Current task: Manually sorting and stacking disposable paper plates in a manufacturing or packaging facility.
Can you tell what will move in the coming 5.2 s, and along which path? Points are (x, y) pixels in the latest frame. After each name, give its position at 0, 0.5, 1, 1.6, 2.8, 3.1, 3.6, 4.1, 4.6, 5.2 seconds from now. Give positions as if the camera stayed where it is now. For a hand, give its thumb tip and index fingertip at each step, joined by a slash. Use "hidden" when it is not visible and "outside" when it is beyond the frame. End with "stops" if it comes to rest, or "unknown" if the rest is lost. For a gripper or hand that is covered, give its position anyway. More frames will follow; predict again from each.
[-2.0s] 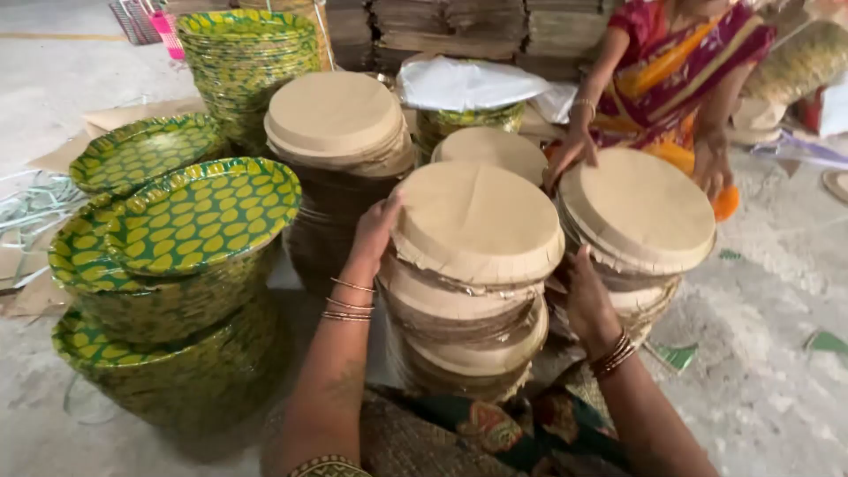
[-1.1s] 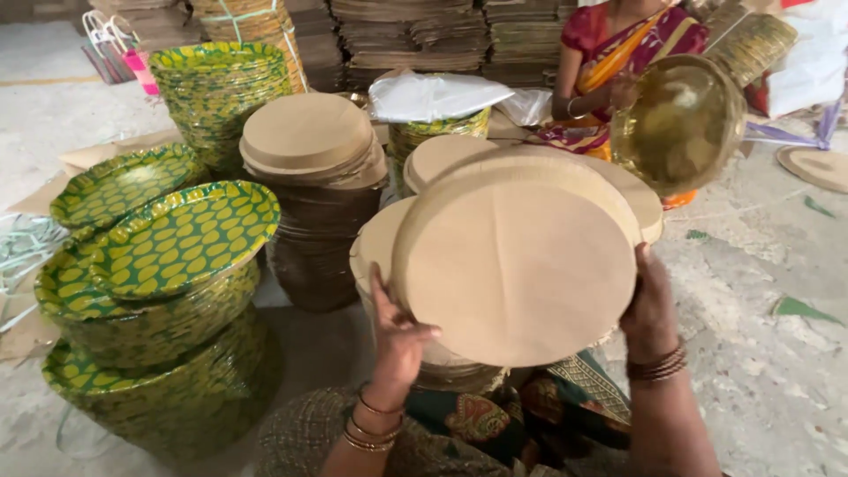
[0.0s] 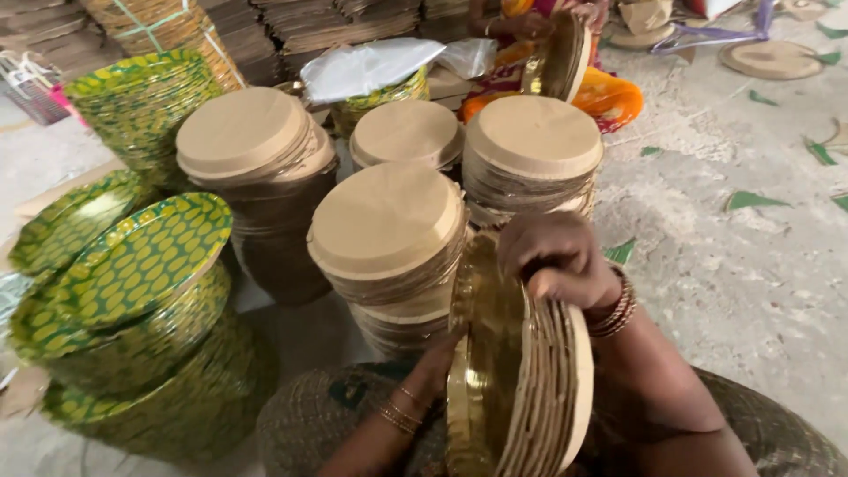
stack of gold foil paper plates: (514, 360) (455, 336) (418, 323) (426, 311) (427, 310) (426, 310) (423, 309) (418, 307) (387, 305) (458, 269)
left hand: (470, 323)/(490, 327) (417, 300)/(430, 288) (399, 303)/(412, 292) (403, 297)/(419, 288) (389, 297)/(416, 288) (386, 297)/(414, 281) (386, 299)/(406, 279) (381, 301)/(401, 283) (338, 323)/(365, 297) (385, 312)/(398, 299)
right hand: (537, 289)/(519, 276) (563, 330)/(517, 255) (477, 385)/(451, 292) (498, 347)/(453, 345) (473, 344)/(483, 332) (476, 340)/(469, 328) (473, 343)/(465, 337) (470, 335)/(469, 314) (471, 304)/(443, 229) (554, 249)/(551, 195)

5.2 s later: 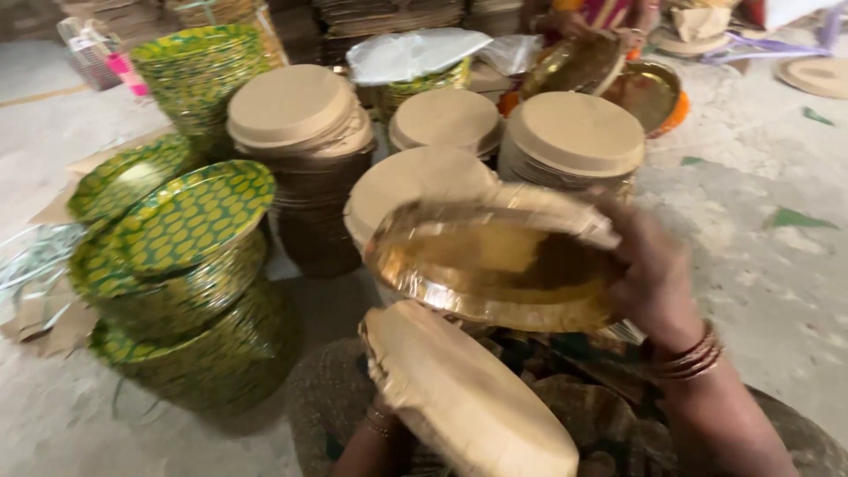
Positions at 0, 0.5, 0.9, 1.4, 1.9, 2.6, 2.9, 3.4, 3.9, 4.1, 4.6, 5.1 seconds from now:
stack of gold foil paper plates: (493, 262) (847, 151) (696, 266) (579, 320) (578, 310) (573, 318) (573, 317) (574, 316) (574, 320) (575, 318) (583, 318) (585, 315)
stack of gold foil paper plates: (466, 395) (547, 342) (495, 326) stops
left hand: (409, 301)/(422, 289) (478, 318)/(474, 289) (513, 315)/(483, 273) (526, 356)/(497, 299) (521, 337)/(511, 288) (523, 334)/(506, 285) (523, 334)/(505, 287) (520, 333)/(506, 283) (532, 347)/(508, 292) (530, 348)/(509, 292) (545, 357)/(517, 295) (550, 362)/(519, 294)
right hand: (593, 252)/(598, 195) outside (803, 292)/(787, 293) (663, 329)/(699, 283) (532, 386)/(534, 345) (541, 362)/(529, 349) (545, 352)/(530, 350) (548, 348)/(536, 354) (546, 351)/(536, 351) (544, 352)/(534, 349) (548, 338)/(545, 338) (552, 334)/(545, 340)

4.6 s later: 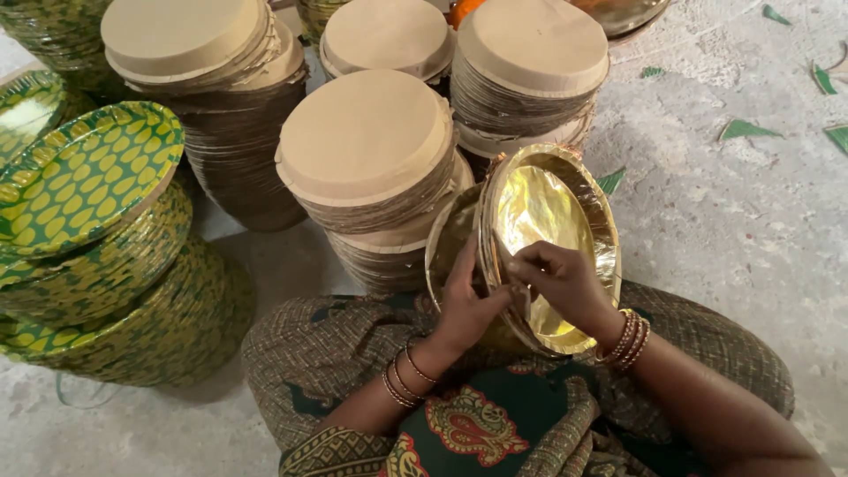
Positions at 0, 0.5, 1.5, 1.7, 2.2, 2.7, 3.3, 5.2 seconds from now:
stack of gold foil paper plates: (549, 248) (550, 244) (548, 247) (547, 248) (545, 253) (546, 256) (543, 244) (519, 249)
single gold foil paper plate: hidden hidden hidden hidden hidden (558, 264) (519, 249) outside
left hand: (511, 289)/(482, 229) (516, 294)/(483, 227) (505, 272)/(485, 239) (492, 273)/(474, 233) (488, 279)/(464, 234) (486, 281)/(466, 236) (472, 274)/(443, 218) (452, 277)/(437, 229)
right hand: (514, 271)/(511, 270) (518, 266)/(511, 273) (508, 272)/(506, 284) (512, 265)/(504, 278) (497, 288)/(494, 283) (520, 275)/(518, 282) (521, 257)/(519, 266) outside

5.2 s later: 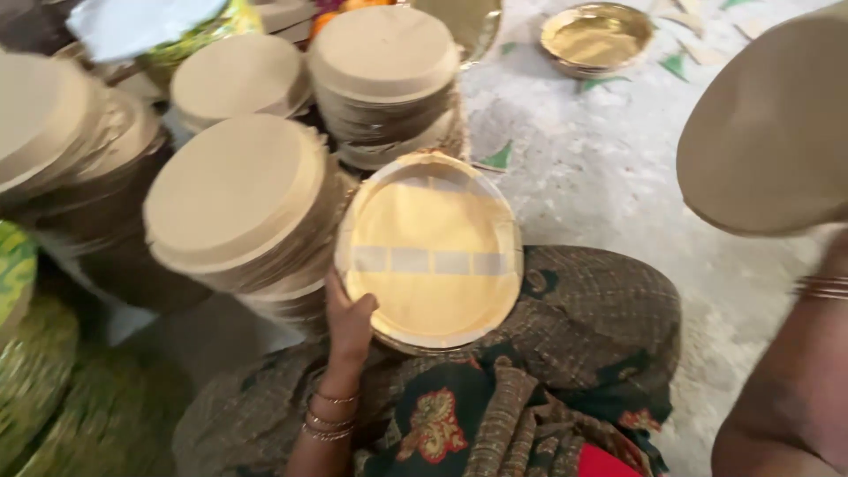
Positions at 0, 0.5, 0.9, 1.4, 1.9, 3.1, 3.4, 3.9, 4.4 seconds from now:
stack of gold foil paper plates: (429, 252) (431, 244) (454, 239) (478, 266) (471, 267) (530, 299) (517, 292) (522, 273) (636, 136)
stack of gold foil paper plates: (358, 290) (358, 290) (358, 290) (358, 290) (358, 290) (358, 290) (358, 290) (358, 290) (416, 268)
single gold foil paper plate: (782, 126) (616, 250) hidden hidden hidden hidden hidden hidden hidden
yellow paper plate with grey stripe: (429, 252) (425, 245) (450, 236) (478, 260) (726, 100) hidden hidden hidden hidden
left hand: (372, 299)/(345, 256) (364, 288)/(340, 250) (370, 280)/(350, 236) (396, 289)/(381, 247) (390, 267)/(383, 244) (437, 308)/(412, 252) (427, 290)/(413, 253) (432, 300)/(429, 285) (347, 287)/(345, 274)
right hand: (825, 173)/(824, 178) (663, 255)/(663, 245) (643, 263)/(636, 257) (553, 211)/(561, 196) (798, 175)/(778, 161) (617, 286)/(597, 244) (593, 259)/(585, 232) (605, 237)/(594, 220) (696, 175)/(693, 169)

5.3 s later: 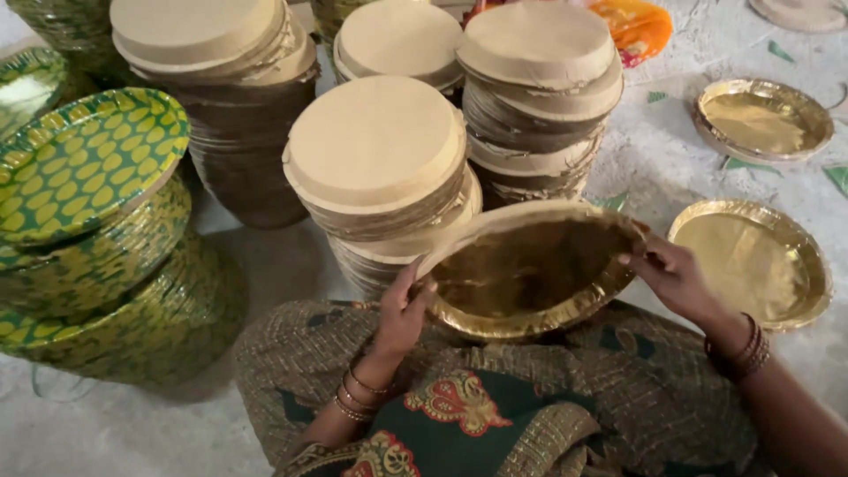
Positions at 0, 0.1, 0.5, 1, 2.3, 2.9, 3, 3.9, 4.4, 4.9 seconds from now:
stack of gold foil paper plates: (527, 269) (525, 258) (538, 256) (499, 159) (375, 149) (388, 155) (381, 157) (484, 201) (512, 317) (471, 283)
left hand: (435, 286)/(429, 255) (426, 281)/(421, 251) (418, 279)/(412, 243) (369, 168)/(333, 121) (283, 183)/(300, 171) (294, 194)/(294, 155) (293, 199)/(290, 158) (364, 233)/(360, 203) (442, 336)/(491, 263) (461, 269)/(480, 256)
right hand: (624, 262)/(623, 246) (629, 257)/(629, 231) (647, 263)/(642, 226) (624, 143)/(649, 129) (428, 119)/(451, 111) (471, 125)/(457, 133) (462, 120)/(452, 130) (615, 164)/(590, 131) (537, 296)/(513, 296) (543, 243)/(548, 173)

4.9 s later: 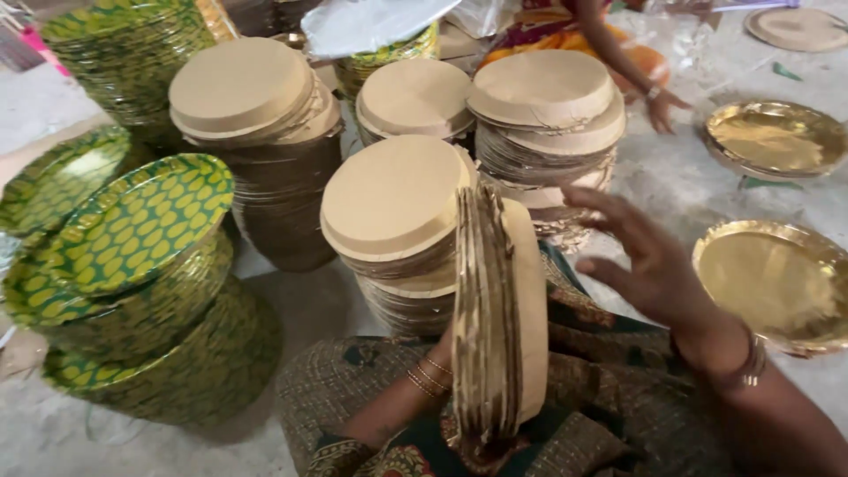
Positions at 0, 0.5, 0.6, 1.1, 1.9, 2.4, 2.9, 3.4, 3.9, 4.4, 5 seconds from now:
stack of gold foil paper plates: (497, 315) (496, 327) (493, 325) (505, 319) (506, 318) (502, 311) (500, 308) (501, 309) (502, 310) (503, 308) (543, 296)
left hand: (485, 303)/(503, 288) (482, 304)/(495, 288) (483, 301)/(496, 285) (476, 288)/(506, 286) (478, 291)/(500, 283) (480, 291)/(496, 284) (485, 299)/(494, 285) (465, 285)/(488, 283) (458, 280)/(493, 274) (457, 278)/(487, 280) (465, 280)/(472, 267)
right hand: (570, 275)/(566, 205) (526, 367)/(538, 271) (530, 365)/(539, 268) (556, 349)/(549, 324) (545, 369)/(559, 325) (565, 344)/(557, 333) (542, 344)/(544, 328) (520, 361)/(543, 334) (541, 344)/(542, 323) (549, 347)/(537, 318) (645, 304)/(667, 241)

